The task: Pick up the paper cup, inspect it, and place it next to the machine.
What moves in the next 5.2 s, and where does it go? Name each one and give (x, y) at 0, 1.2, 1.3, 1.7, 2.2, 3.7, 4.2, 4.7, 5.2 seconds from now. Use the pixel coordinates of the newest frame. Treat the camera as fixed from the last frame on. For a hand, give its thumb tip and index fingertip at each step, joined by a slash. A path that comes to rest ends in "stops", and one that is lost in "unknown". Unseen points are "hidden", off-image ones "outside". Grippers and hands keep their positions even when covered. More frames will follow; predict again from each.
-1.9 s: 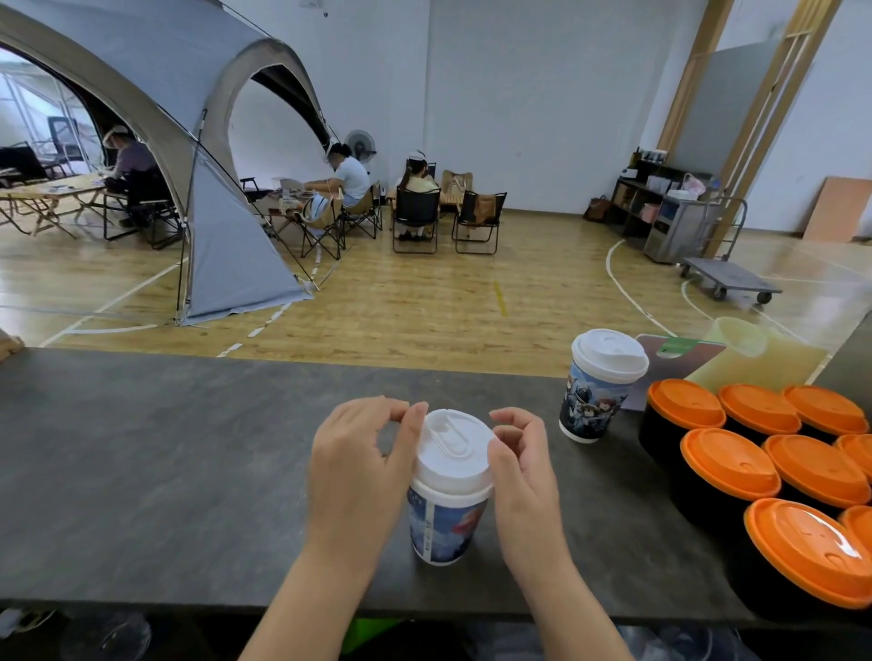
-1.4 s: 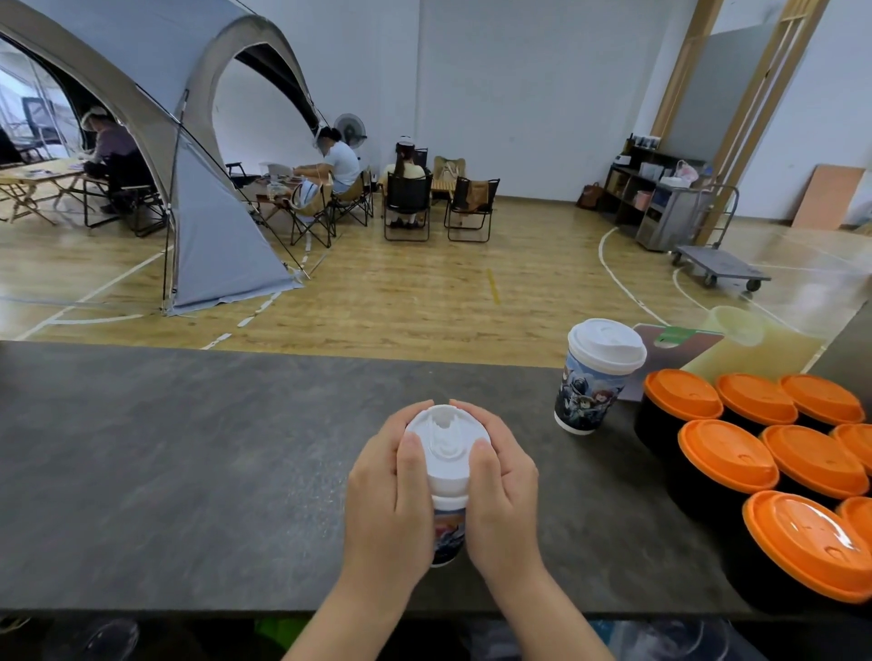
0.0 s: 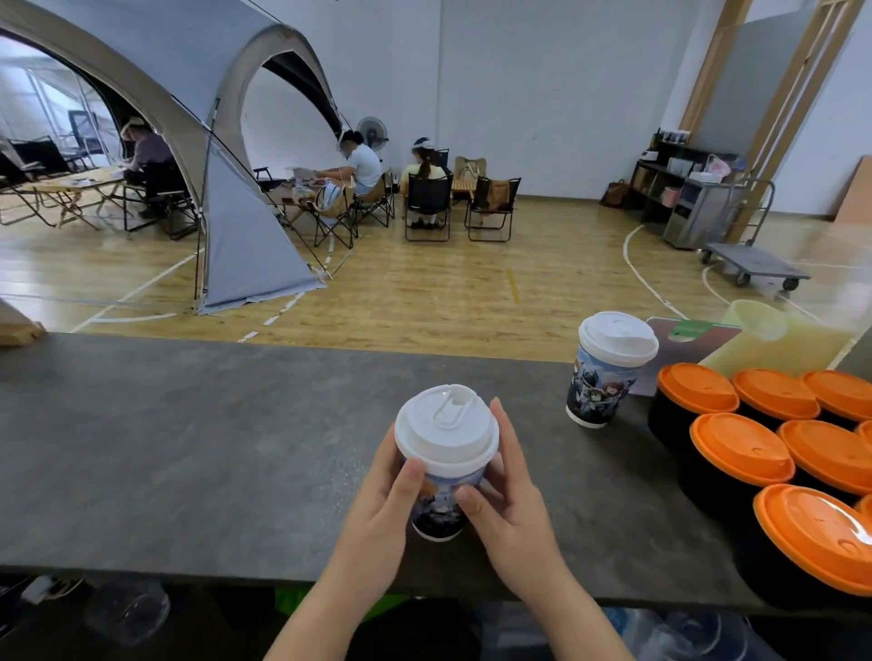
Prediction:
printed paper cup with white lid: (446, 463) (247, 509) (135, 544) outside outside outside outside outside hidden
left hand: (441, 451)/(424, 408) (225, 521)/(228, 458) (85, 548)/(186, 505) outside outside outside outside outside outside
right hand: (448, 478)/(488, 403) (331, 484)/(323, 453) (226, 522)/(238, 472) outside outside outside outside outside outside

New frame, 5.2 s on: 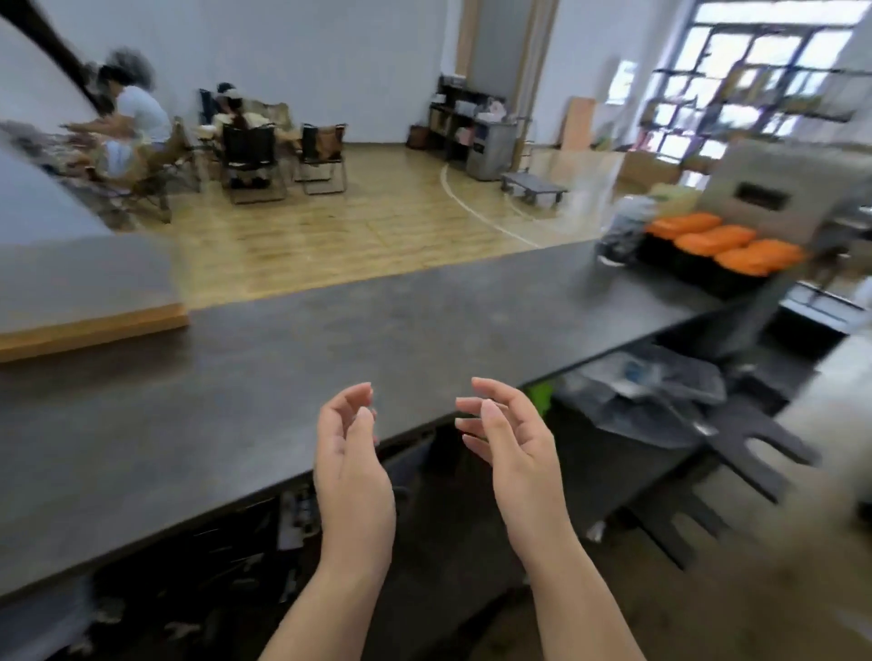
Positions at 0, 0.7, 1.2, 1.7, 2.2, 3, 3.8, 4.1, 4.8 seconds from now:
printed paper cup with white lid: (625, 232) (625, 232) (625, 232) (625, 232) (633, 232) (613, 264) (611, 266) (624, 264) (614, 269)
left hand: (358, 409)/(374, 385) (641, 361)/(666, 356) (649, 275)/(665, 269) (627, 209)/(617, 210) (638, 201)/(625, 214) (611, 232)/(616, 222) (598, 234)/(601, 230) (618, 220)/(623, 222) (618, 233)/(614, 230)
right hand: (485, 405)/(470, 385) (785, 424)/(769, 404) (780, 319)/(768, 309) (688, 241)/(686, 228) (667, 207)/(651, 207) (636, 240)/(618, 228) (641, 235)/(625, 229) (649, 232)/(632, 217) (639, 237)/(614, 232)

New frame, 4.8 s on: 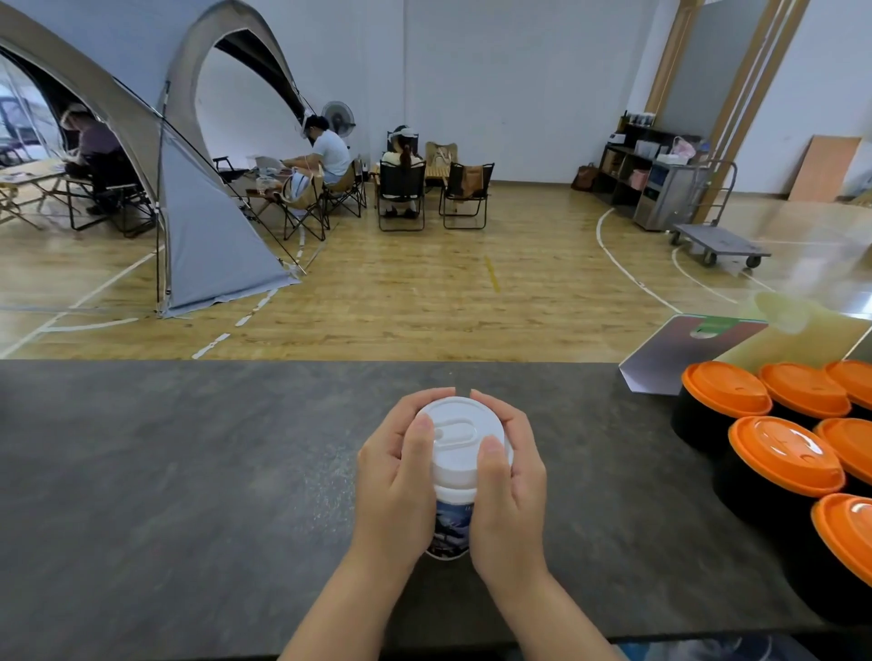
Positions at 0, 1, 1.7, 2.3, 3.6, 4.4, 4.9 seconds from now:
printed paper cup with white lid: (455, 477) (470, 467) (462, 474) (465, 457) (459, 429) (434, 428) (176, 523)
left hand: (427, 417)/(456, 400) (447, 431)/(467, 400) (431, 436)/(441, 395) (445, 446)/(405, 383) (449, 423)/(459, 399) (398, 425)/(401, 390) (143, 533)/(208, 487)
right hand: (489, 436)/(468, 402) (505, 435)/(481, 403) (499, 437)/(470, 403) (498, 392)/(458, 424) (493, 424)/(488, 402) (451, 442)/(459, 408) (218, 561)/(232, 481)

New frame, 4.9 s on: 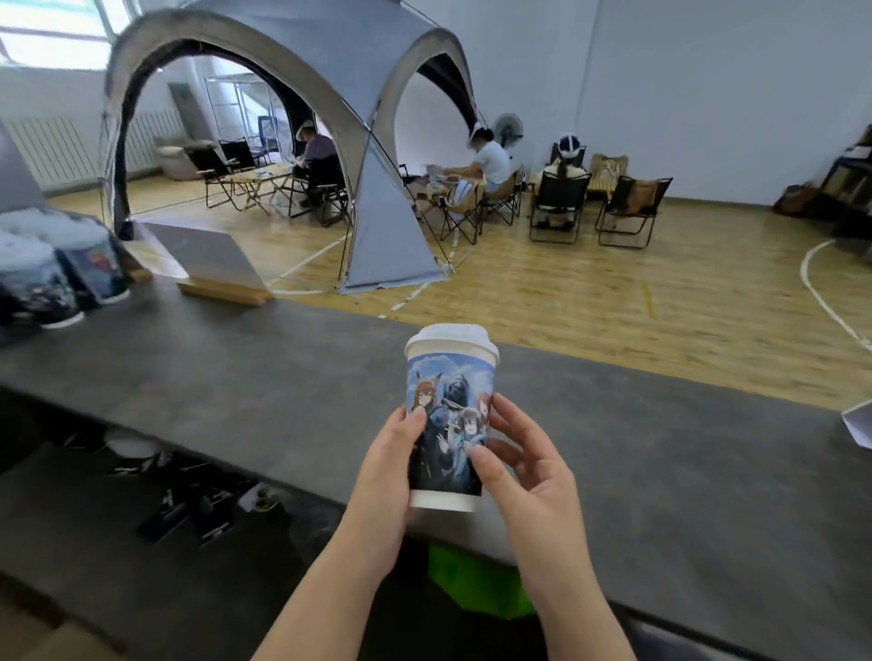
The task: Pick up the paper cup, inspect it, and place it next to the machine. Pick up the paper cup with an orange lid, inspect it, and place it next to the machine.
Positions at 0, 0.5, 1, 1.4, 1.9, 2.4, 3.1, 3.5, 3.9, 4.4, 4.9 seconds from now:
printed paper cup with white lid: (450, 418) (34, 457) outside outside outside outside outside hidden hidden hidden hidden
left hand: (431, 418)/(452, 407) (49, 452)/(127, 445) outside outside outside outside (13, 322)/(10, 306) (86, 436)/(76, 427) outside outside outside
right hand: (468, 456)/(485, 402) (76, 494)/(93, 428) (32, 386)/(39, 342) outside outside outside (35, 349)/(49, 325) outside/(6, 499) unknown

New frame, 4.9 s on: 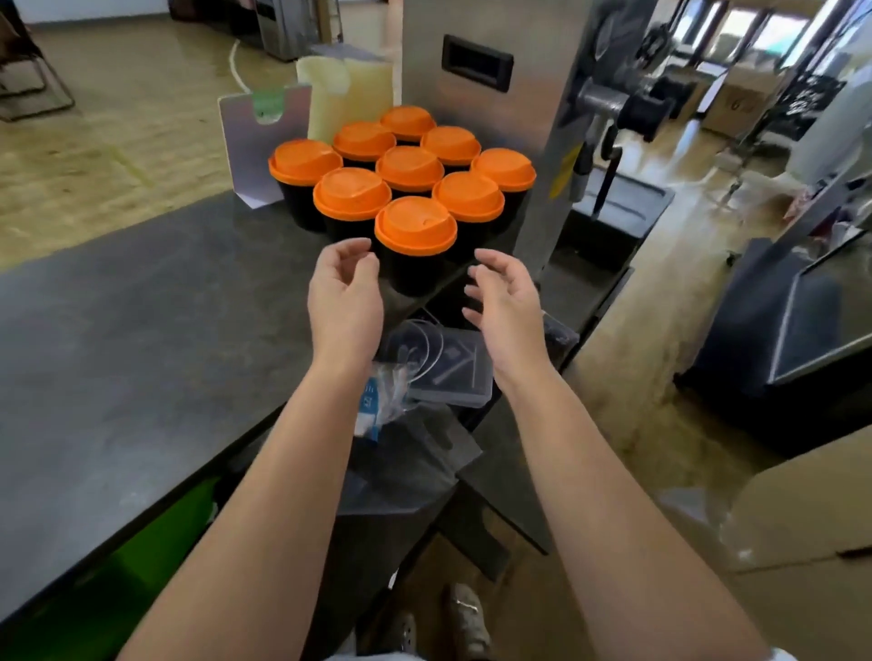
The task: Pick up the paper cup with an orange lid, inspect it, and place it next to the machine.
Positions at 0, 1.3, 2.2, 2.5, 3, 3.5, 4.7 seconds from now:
black paper cup with orange lid: (414, 245) (220, 335) (197, 342) (190, 347) (183, 345) (178, 349) (170, 348)
left hand: (367, 257)/(371, 242) (130, 328)/(126, 293) (63, 315)/(122, 318) (128, 313)/(136, 289) (138, 325)/(120, 297) (104, 319)/(78, 293) (90, 361)/(91, 323)
right hand: (481, 268)/(474, 251) (247, 278)/(213, 264) (232, 309)/(226, 290) (190, 312)/(168, 279) (197, 297)/(150, 282) (198, 298)/(176, 296) (198, 308)/(154, 291)

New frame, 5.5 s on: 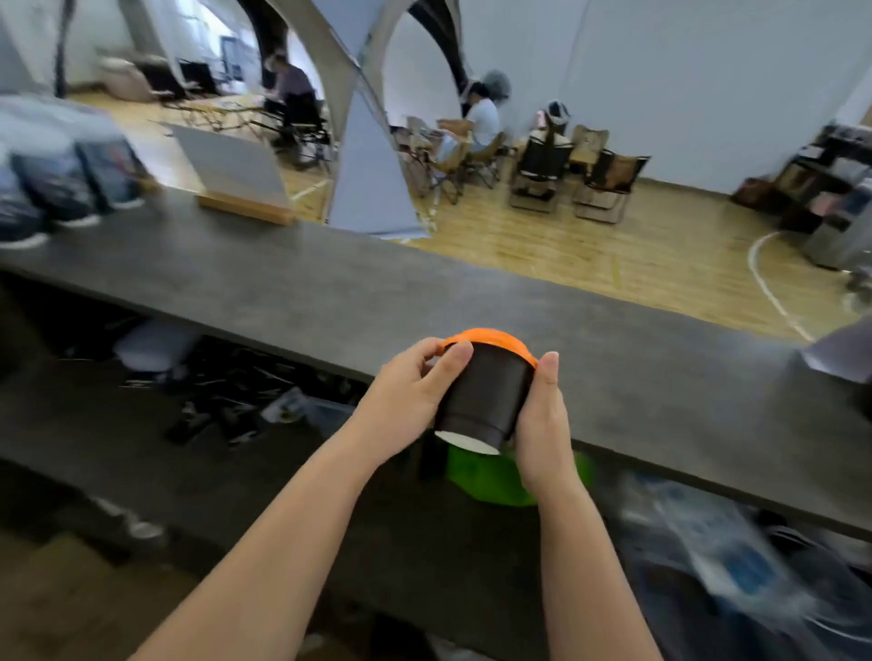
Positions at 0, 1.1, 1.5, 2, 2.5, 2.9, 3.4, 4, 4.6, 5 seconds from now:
black paper cup with orange lid: (485, 391) (146, 224) (112, 204) (135, 180) (137, 181) (131, 177) hidden hidden hidden hidden
left hand: (471, 344)/(473, 363) (134, 217)/(169, 229) (103, 201)/(110, 186) (113, 180)/(134, 176) (99, 167)/(140, 176) (99, 198)/(126, 202) (252, 257)/(266, 261) (594, 540)/(637, 589) (858, 504)/outside outside
right hand: (547, 353)/(482, 378) (188, 218)/(181, 204) (114, 217)/(150, 199) (159, 215)/(178, 188) (167, 220)/(182, 192) (164, 212)/(177, 195) (299, 303)/(299, 283) outside outside outside

